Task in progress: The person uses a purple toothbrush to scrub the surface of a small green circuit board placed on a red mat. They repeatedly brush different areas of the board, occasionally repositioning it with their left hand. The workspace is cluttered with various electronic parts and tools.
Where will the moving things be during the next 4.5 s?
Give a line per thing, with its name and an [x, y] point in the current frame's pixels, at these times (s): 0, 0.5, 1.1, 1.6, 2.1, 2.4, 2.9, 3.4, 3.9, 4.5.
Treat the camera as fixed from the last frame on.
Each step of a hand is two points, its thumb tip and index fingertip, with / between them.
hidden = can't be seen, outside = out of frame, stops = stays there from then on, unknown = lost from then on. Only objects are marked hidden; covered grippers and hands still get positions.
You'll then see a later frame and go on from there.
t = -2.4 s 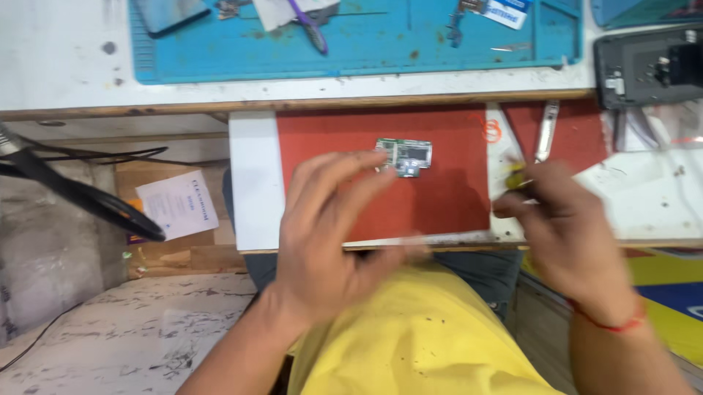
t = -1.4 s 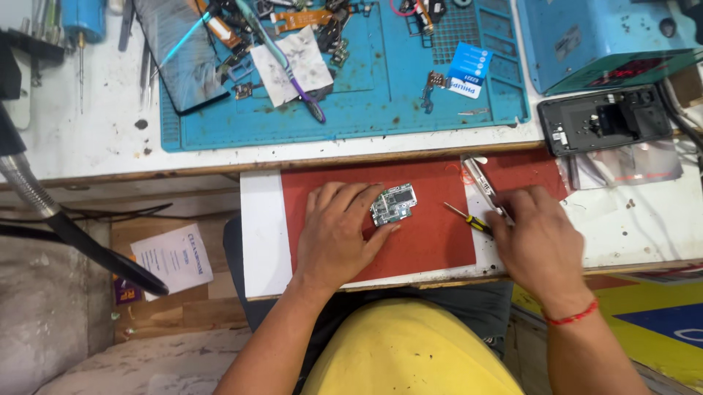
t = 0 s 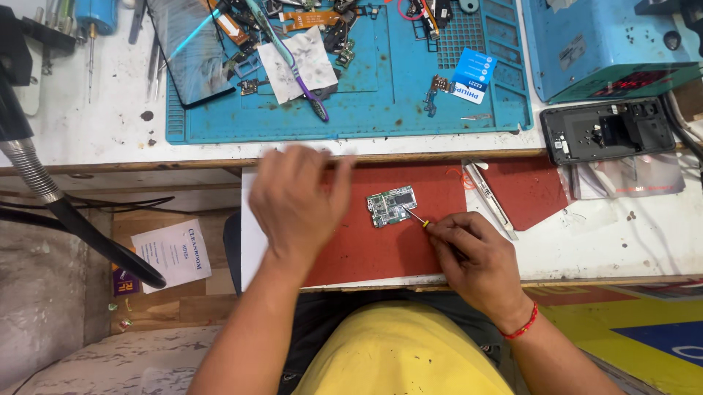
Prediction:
purple toothbrush: [299, 81] [363, 163] [430, 213] [426, 206] [414, 222] [410, 225] [427, 212] [418, 205] [403, 222] [411, 192]
yellow and black screwdriver: [426, 224] [451, 215] [485, 200] stops
left hand: [349, 157]/[326, 161] [355, 169]/[343, 164] [393, 227]/[385, 194] [388, 226]/[372, 198] [391, 222]/[371, 190] [385, 223]/[365, 193] stops
right hand: [436, 239]/[432, 228] [460, 223]/[458, 214] [461, 237]/[450, 217] [460, 241]/[441, 219] [449, 259]/[429, 235] [443, 255]/[424, 235] [457, 242]/[449, 229] [450, 238]/[429, 217] [445, 258]/[415, 228] [452, 235]/[425, 194]

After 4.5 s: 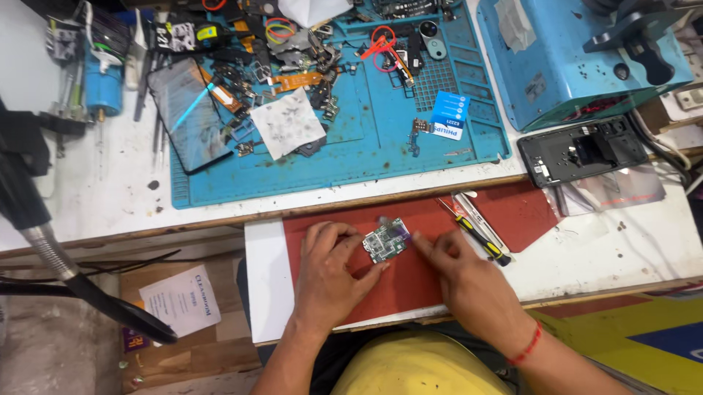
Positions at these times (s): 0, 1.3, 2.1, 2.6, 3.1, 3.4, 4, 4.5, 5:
purple toothbrush: [403, 235] [392, 261] [402, 244] [413, 234] [398, 249] [379, 242] [404, 244] [404, 241] [407, 262]
right hand: [447, 271]/[418, 234] [442, 301]/[402, 261] [446, 281]/[409, 241] [450, 272]/[423, 237] [444, 287]/[407, 245] [421, 277]/[388, 243] [444, 279]/[414, 244] [444, 282]/[409, 238] [450, 302]/[417, 261]

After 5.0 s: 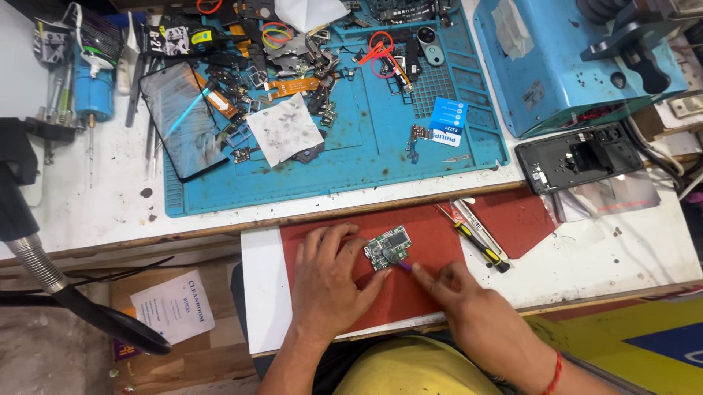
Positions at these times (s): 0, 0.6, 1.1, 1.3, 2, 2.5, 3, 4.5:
purple toothbrush: [405, 266] [406, 239] [399, 249] [404, 236] [404, 238] [406, 238] [399, 258] [408, 239]
right hand: [449, 305]/[415, 264] [446, 275]/[415, 235] [444, 287]/[407, 245] [445, 274]/[416, 235] [446, 271]/[416, 238] [450, 274]/[419, 242] [444, 295]/[408, 257] [454, 278]/[420, 236]

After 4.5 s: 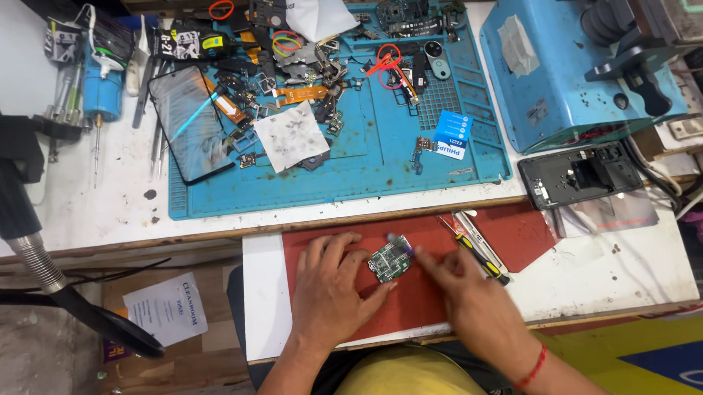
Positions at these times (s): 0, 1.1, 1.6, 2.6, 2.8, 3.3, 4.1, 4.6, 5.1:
purple toothbrush: [408, 249] [413, 246] [410, 247] [404, 268] [413, 253] [404, 263] [398, 267] [407, 263] [413, 251]
right hand: [451, 290]/[420, 246] [452, 280]/[422, 247] [450, 279]/[422, 247] [450, 304]/[410, 268] [457, 291]/[424, 251] [458, 300]/[412, 259] [447, 301]/[406, 266] [449, 291]/[414, 260] [453, 286]/[423, 253]

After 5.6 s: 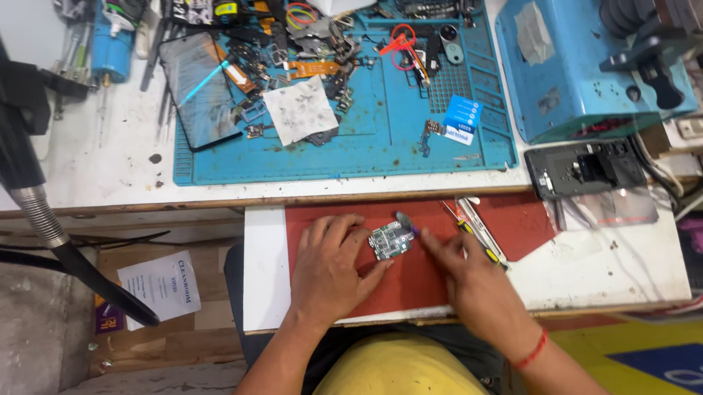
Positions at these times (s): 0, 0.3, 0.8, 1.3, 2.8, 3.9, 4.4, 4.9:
purple toothbrush: [415, 230] [393, 258] [394, 259] [396, 259] [397, 245] [421, 235] [409, 247] [422, 233]
small green circuit board: [391, 239] [393, 237] [393, 239] [393, 239] [394, 248] [393, 250] [404, 253] [399, 246]
left hand: [387, 265]/[368, 232] [387, 264]/[368, 231] [386, 265]/[366, 233] [385, 266]/[368, 234] [388, 272]/[369, 238] [388, 277]/[364, 245] [395, 278]/[372, 246] [393, 270]/[371, 238]
right hand: [450, 281]/[419, 242] [437, 297]/[401, 256] [443, 297]/[403, 258] [442, 295]/[404, 256] [437, 286]/[405, 247] [457, 274]/[431, 233] [454, 280]/[417, 246] [458, 271]/[431, 233]

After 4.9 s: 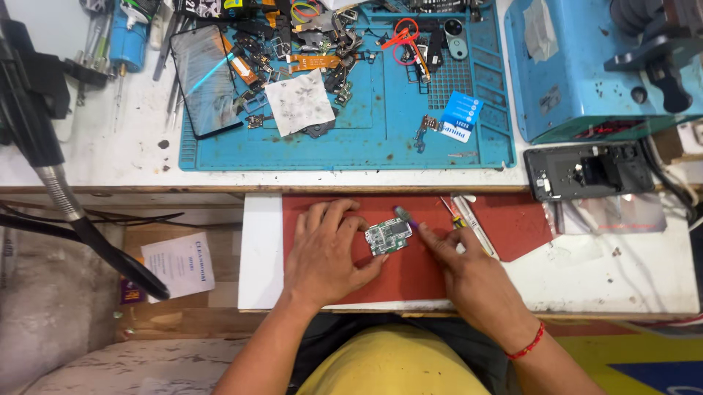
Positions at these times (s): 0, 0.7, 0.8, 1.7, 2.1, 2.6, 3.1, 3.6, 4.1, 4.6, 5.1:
purple toothbrush: [414, 224] [410, 226] [397, 245] [386, 242] [397, 244] [391, 244] [389, 252] [392, 254] [396, 243] [405, 227] [404, 227]
small green circuit board: [388, 236] [387, 228] [389, 225] [387, 222] [388, 226] [387, 233] [392, 234] [387, 232] [385, 230] [379, 236] [369, 232]
left hand: [380, 258]/[361, 227] [380, 252]/[359, 222] [380, 250]/[360, 221] [378, 251]/[361, 219] [381, 252]/[363, 217] [378, 257]/[362, 220] [381, 260]/[366, 223] [379, 259]/[357, 228] [376, 260]/[356, 224] [373, 261]/[359, 225] [367, 255]/[341, 228]
right hand: [448, 263]/[422, 224] [456, 272]/[422, 223] [440, 287]/[404, 241] [429, 281]/[393, 240] [448, 284]/[410, 243] [432, 291]/[399, 246] [436, 292]/[400, 250] [439, 295]/[402, 251] [436, 290]/[407, 242] [441, 267]/[415, 225] [442, 271]/[415, 229]

